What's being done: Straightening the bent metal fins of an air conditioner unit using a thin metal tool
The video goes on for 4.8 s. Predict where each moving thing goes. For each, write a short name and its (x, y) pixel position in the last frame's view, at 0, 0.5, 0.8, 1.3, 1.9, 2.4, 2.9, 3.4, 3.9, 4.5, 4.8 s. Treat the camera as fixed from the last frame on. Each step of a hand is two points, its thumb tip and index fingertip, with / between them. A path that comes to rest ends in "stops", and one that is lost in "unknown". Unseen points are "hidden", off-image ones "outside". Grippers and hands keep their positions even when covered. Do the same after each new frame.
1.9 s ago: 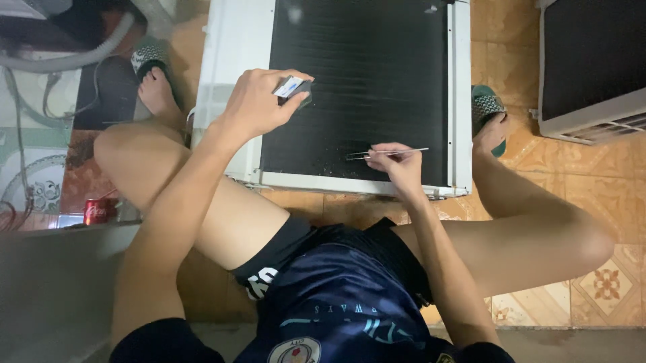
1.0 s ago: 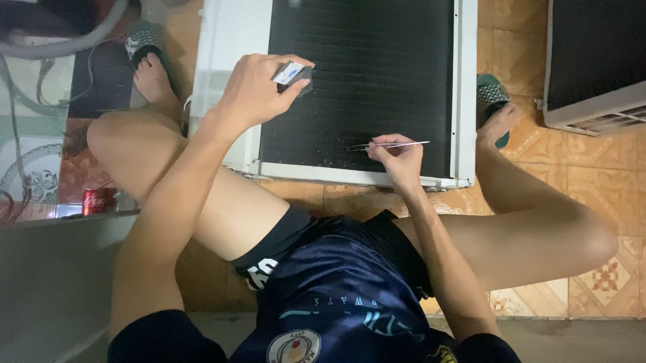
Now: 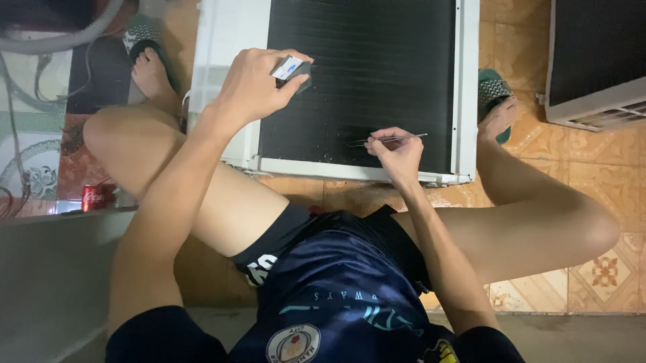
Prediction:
right hand: (371, 141)/(373, 138) (371, 140)/(372, 138) (364, 141)/(366, 134) (359, 141)/(360, 136) (365, 141)/(365, 138) (363, 139)/(364, 135) (363, 141)/(363, 136) (366, 137)/(368, 133) stops

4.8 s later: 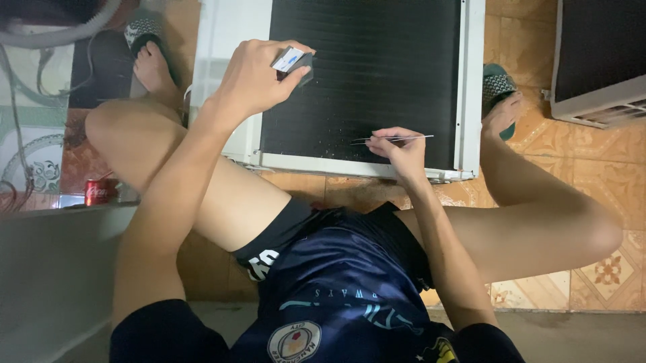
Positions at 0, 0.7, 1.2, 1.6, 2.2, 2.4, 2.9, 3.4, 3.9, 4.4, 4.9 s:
thin metal tweezers: (393, 138) (393, 137) (391, 134) (390, 134) (389, 134) (390, 135) (397, 132) (405, 132) (400, 143) (399, 148) (400, 150)
right hand: (376, 140)/(374, 134) (376, 137)/(376, 132) (372, 135)/(371, 132) (369, 137)/(369, 133) (366, 134)/(366, 130) (367, 139)/(367, 132) (374, 132)/(377, 125) (387, 133)/(388, 129) (377, 149)/(378, 143) (376, 151)/(377, 148) (376, 152)/(378, 148)

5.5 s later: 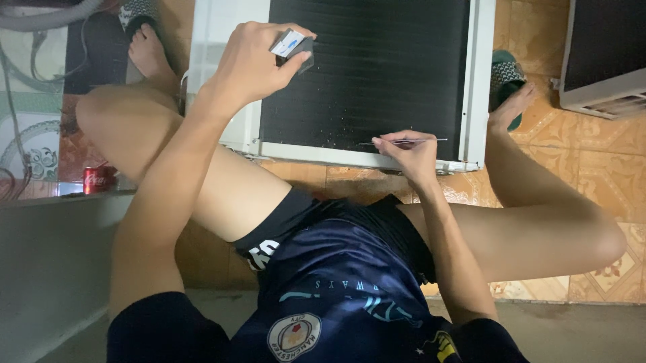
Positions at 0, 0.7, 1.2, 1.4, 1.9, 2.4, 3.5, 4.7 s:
thin metal tweezers: (403, 141) (404, 141) (404, 139) (405, 139) (402, 138) (401, 138) (406, 126) (410, 49)
right hand: (377, 141)/(382, 138) (378, 143)/(382, 138) (385, 143)/(387, 136) (385, 142)/(387, 138) (381, 143)/(382, 137) (380, 143)/(382, 136) (385, 121)/(386, 124) (374, 72)/(400, 54)

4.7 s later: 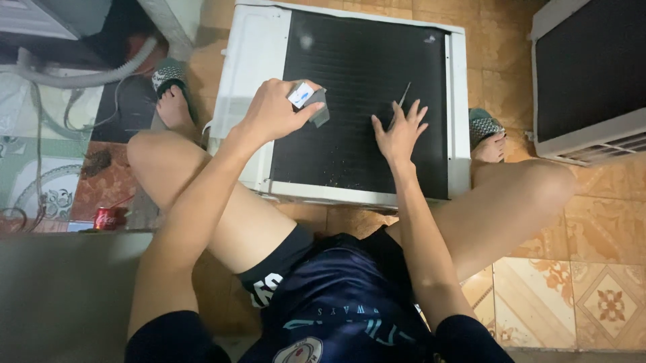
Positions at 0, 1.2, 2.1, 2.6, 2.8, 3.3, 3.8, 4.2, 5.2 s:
thin metal tweezers: (403, 100) (414, 86) stops
flat metal blade with white and blue label: (308, 102) (319, 152) (320, 161) (321, 157) (325, 136) (347, 113) (375, 95) (375, 90) (384, 85)
plain grey flat metal blade: hidden (421, 157) (406, 169) (409, 160) (441, 139) (437, 107) (439, 100) (432, 100) (427, 100)
left hand: (316, 103)/(316, 92) (330, 154)/(324, 139) (343, 169)/(329, 147) (339, 160)/(332, 144) (342, 137)/(333, 121) (361, 110)/(354, 102) (386, 98)/(386, 88) (386, 95)/(384, 85) (393, 97)/(392, 87)
right hand: (372, 118)/(394, 103) (408, 164)/(403, 148) (386, 163)/(385, 166) (441, 150)/(403, 159) (428, 126)/(425, 122) (438, 102)/(429, 112) (431, 93)/(427, 107) (426, 95)/(421, 106) (418, 96)/(417, 114)

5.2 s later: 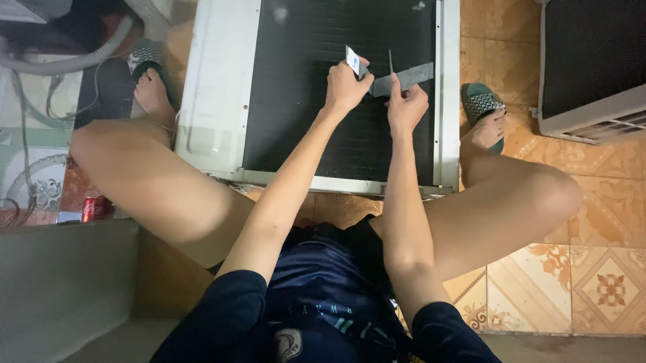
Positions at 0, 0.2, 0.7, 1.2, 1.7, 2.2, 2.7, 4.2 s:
flat metal blade with white and blue label: (357, 66) (357, 65) (358, 64) (360, 63) (364, 62) (365, 61) (364, 59) (286, 73)
left hand: (368, 77)/(366, 67) (368, 77)/(367, 67) (367, 77)/(367, 68) (368, 76)/(367, 67) (371, 76)/(370, 65) (370, 76)/(371, 65) (369, 74)/(369, 66) (309, 72)/(293, 56)

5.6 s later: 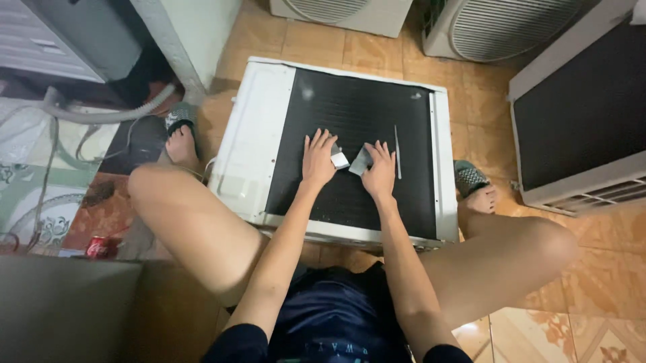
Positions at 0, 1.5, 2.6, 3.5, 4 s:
plain grey flat metal blade: (361, 160) (358, 161) (356, 161) (360, 159) (387, 156)
left hand: (332, 163)/(335, 136) (332, 164)/(335, 137) (330, 162)/(323, 126) (331, 163)/(325, 133) (339, 142)/(337, 125)
right hand: (369, 171)/(365, 143) (364, 171)/(370, 137) (362, 171)/(369, 141) (360, 173)/(366, 142) (381, 152)/(384, 138)

